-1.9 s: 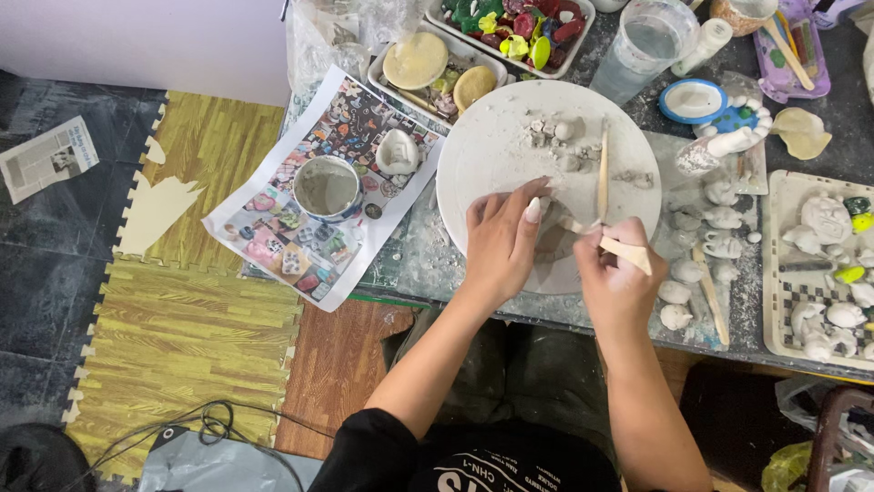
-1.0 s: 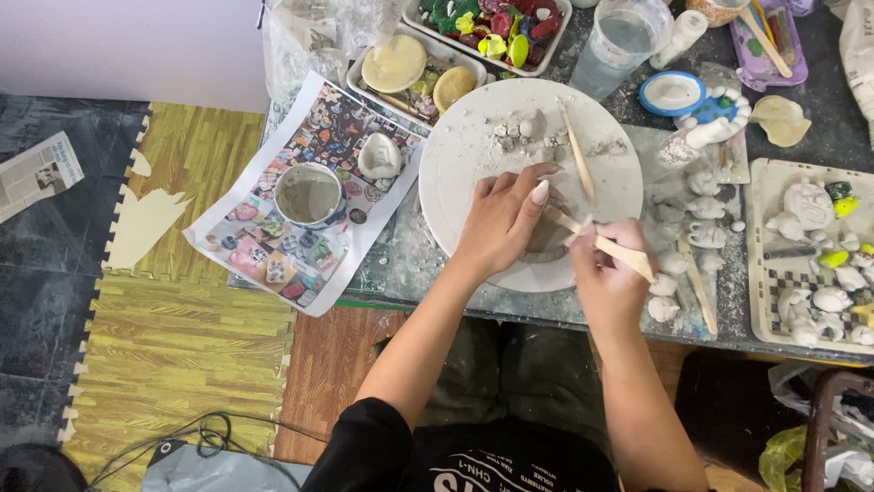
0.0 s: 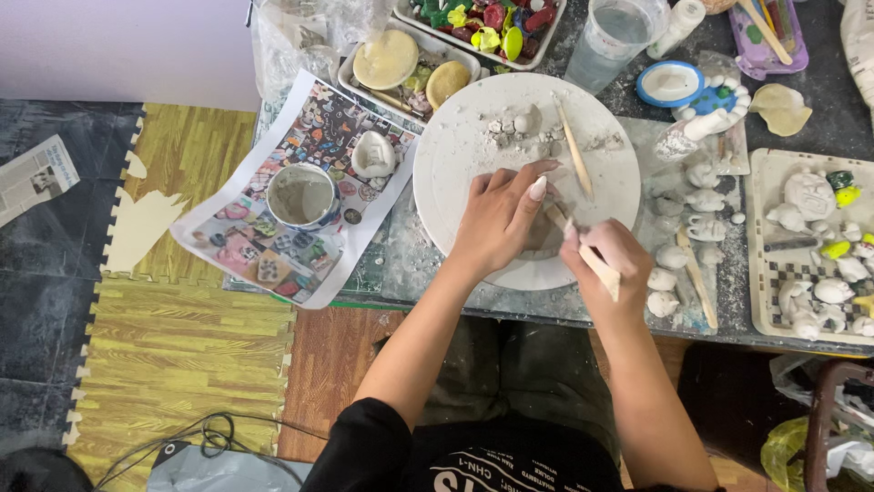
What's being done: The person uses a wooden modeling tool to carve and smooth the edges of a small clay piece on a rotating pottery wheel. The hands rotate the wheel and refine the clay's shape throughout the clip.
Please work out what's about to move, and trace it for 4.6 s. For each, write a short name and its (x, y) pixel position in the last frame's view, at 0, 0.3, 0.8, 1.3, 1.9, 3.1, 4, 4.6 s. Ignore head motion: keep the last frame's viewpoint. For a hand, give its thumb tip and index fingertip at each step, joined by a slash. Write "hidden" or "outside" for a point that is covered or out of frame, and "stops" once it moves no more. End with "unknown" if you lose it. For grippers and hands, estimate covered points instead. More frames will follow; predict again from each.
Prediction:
flat wooden modeling tool: (584, 251) (578, 246) (585, 240) (606, 244) (628, 250) (559, 195) (550, 150) (542, 171)
heart-shaped clay dish: (542, 227) (542, 227) (542, 227) (542, 227) (542, 227) (499, 216) stops
left hand: (539, 187)/(553, 164) (539, 186)/(553, 163) (538, 183)/(551, 162) (537, 182)/(550, 162) (537, 183)/(550, 166) (509, 253)/(490, 163) stops
right hand: (565, 234)/(583, 244) (560, 232)/(578, 240) (562, 221)/(577, 224) (590, 224)/(604, 244) (606, 221)/(613, 248) (551, 199)/(547, 199) (546, 162)/(537, 161) (537, 180)/(530, 178)

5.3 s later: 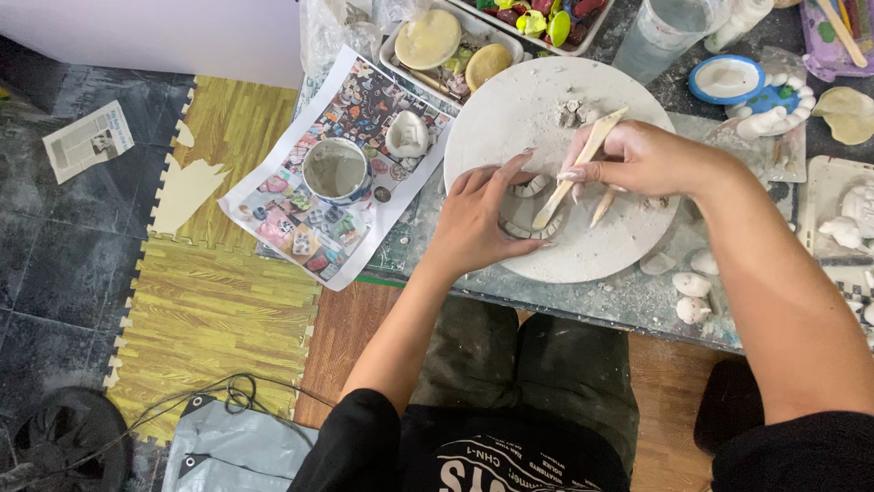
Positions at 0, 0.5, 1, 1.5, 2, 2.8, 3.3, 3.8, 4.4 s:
flat wooden modeling tool: (579, 167) (569, 171) (576, 169) (577, 180) (583, 223) (646, 239) (682, 258) (667, 271) (552, 184)
heart-shaped clay dish: (530, 208) (527, 210) (529, 207) (529, 209) (530, 209) (509, 210) stops
left hand: (539, 246)/(526, 152) (540, 246)/(523, 151) (541, 247)/(523, 152) (541, 247)/(518, 149) (544, 244)/(516, 149) (468, 230)/(451, 179) (459, 216)/(460, 195) (462, 217)/(465, 190) (465, 225)/(477, 183)
right hand: (572, 175)/(564, 177) (563, 182)/(557, 185) (571, 178)/(564, 180) (564, 193)/(569, 190) (562, 222)/(574, 222) (631, 236)/(639, 236) (689, 260)/(716, 237) (663, 252)/(641, 249) (532, 182)/(540, 182)

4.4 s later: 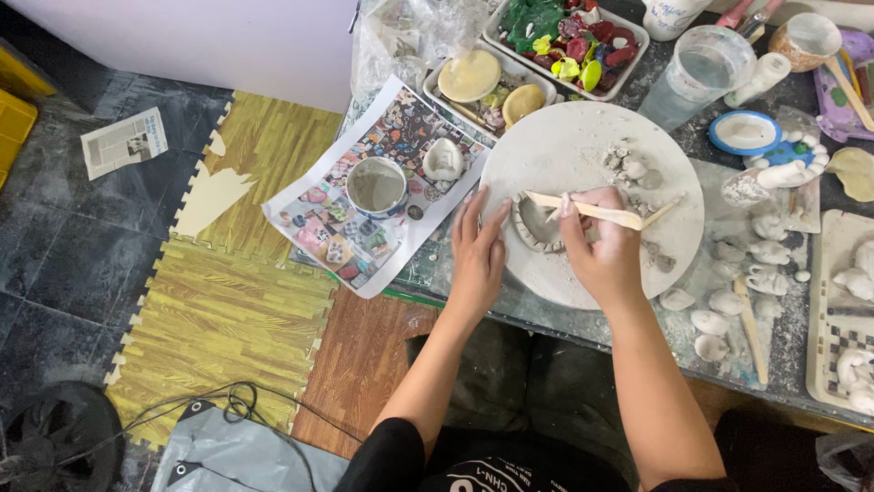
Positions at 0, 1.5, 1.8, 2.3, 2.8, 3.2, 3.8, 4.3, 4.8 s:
flat wooden modeling tool: (584, 209) (566, 210) (565, 210) (602, 202) (597, 220) (584, 244) (566, 243) (632, 255) (618, 266)
left hand: (494, 244)/(509, 205) (499, 241)/(506, 199) (500, 239)/(510, 202) (500, 244)/(508, 200) (508, 250)/(509, 205) (507, 241)/(523, 210) (516, 252)/(535, 212) (512, 252)/(536, 221) (512, 252)/(540, 224)
right hand: (566, 206)/(573, 207) (551, 212)/(550, 205) (551, 212)/(547, 203) (583, 199)/(585, 193) (579, 211)/(591, 212) (571, 233)/(582, 232) (554, 235)/(561, 233) (617, 240)/(626, 246) (601, 252)/(613, 256)

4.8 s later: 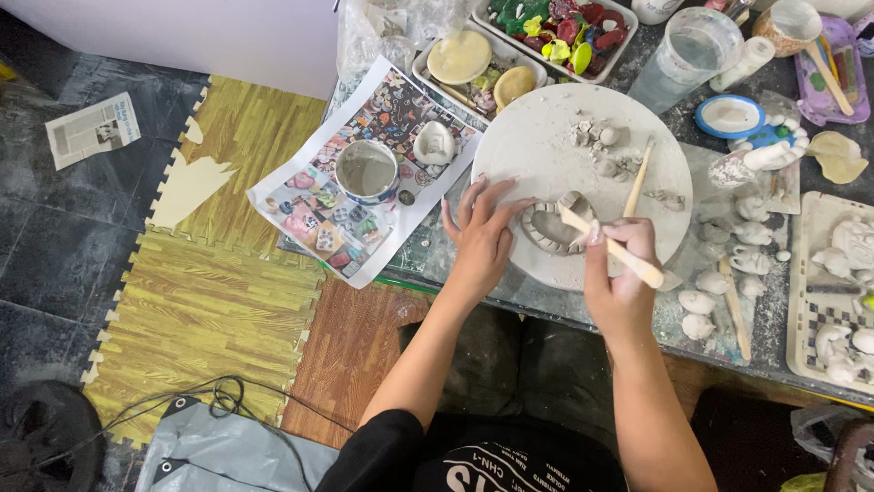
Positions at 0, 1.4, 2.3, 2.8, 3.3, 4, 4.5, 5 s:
flat wooden modeling tool: (609, 245) (635, 248) (698, 255) (704, 259) (751, 258) (656, 258) (647, 272) (648, 283)
left hand: (503, 233)/(531, 205) (519, 238)/(543, 202) (525, 221)/(546, 204) (531, 224)/(551, 206) (529, 243)/(522, 193) (612, 247)/(610, 179) (614, 252)/(605, 189) (612, 251)/(601, 187)
right hand: (592, 231)/(604, 235) (623, 238)/(635, 241) (705, 255)/(740, 231) (700, 243)/(682, 254) (742, 250)/(740, 256) (649, 253)/(664, 251) (634, 261)/(648, 257) (636, 273)/(646, 275)

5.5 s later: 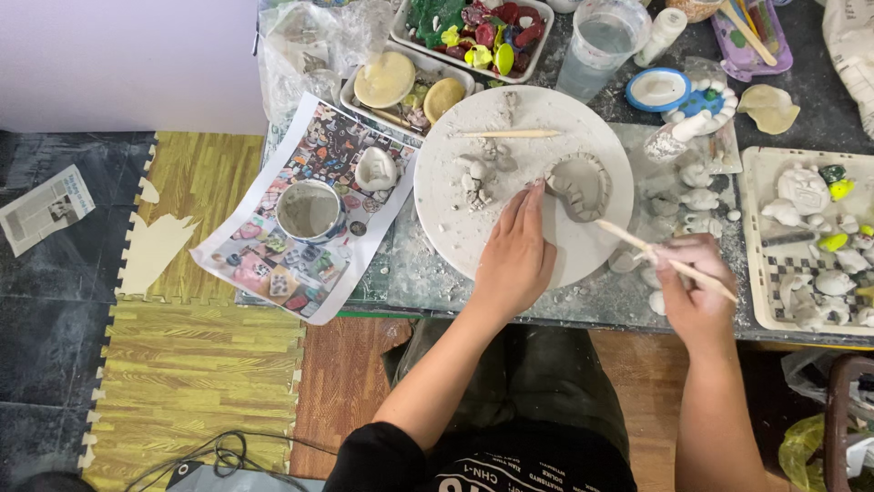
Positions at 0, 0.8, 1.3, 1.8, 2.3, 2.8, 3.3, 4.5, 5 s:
flat wooden modeling tool: (666, 260) (678, 253) (666, 248) (602, 209) (618, 199) (611, 207) (659, 205) (578, 252) (571, 255)
left hand: (546, 243)/(534, 182) (532, 244)/(528, 181) (537, 239)/(517, 169) (538, 237)/(521, 174) (540, 237)/(523, 176) (540, 238)/(522, 176) (535, 238)/(520, 177) (475, 236)/(487, 207) (477, 230)/(485, 201)
right hand: (654, 256)/(658, 254) (662, 260)/(666, 257) (652, 245)/(657, 243) (596, 213)/(589, 200) (608, 207)/(603, 197) (608, 216)/(604, 202) (629, 206)/(636, 199) (564, 257)/(562, 246) (550, 259)/(549, 253)

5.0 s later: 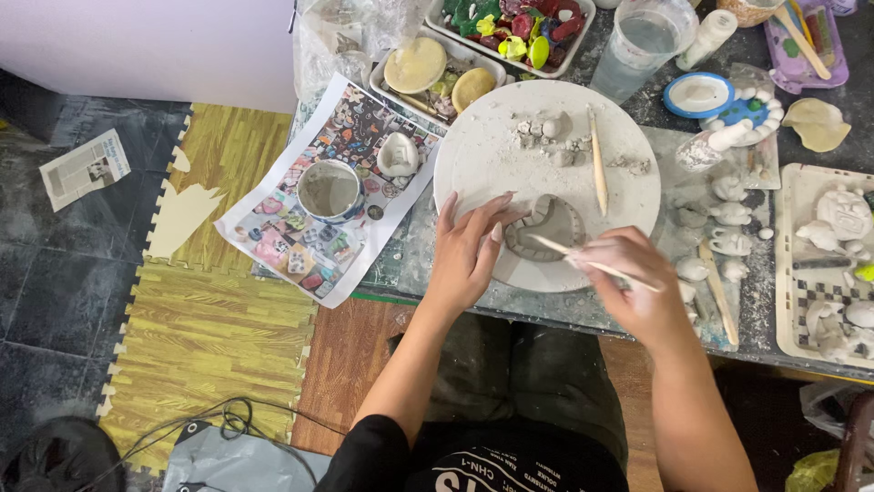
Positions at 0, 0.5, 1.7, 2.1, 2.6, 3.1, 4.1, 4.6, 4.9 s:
flat wooden modeling tool: (594, 262) (635, 252) (648, 276) (654, 274) (649, 281) (656, 267) (562, 226) (586, 228) (591, 221)
left hand: (498, 228)/(509, 198) (485, 212)/(497, 190) (450, 221)/(450, 211) (444, 213)/(445, 205) (442, 191)/(457, 174) (471, 182)/(494, 162) (476, 210)/(499, 168) stops
right hand: (571, 264)/(571, 258) (624, 252)/(626, 241) (648, 275)/(658, 286) (653, 271)/(665, 277) (659, 276)/(684, 251) (651, 242)/(623, 236) (543, 213)/(550, 210) (562, 207)/(564, 210) (573, 201)/(581, 219)

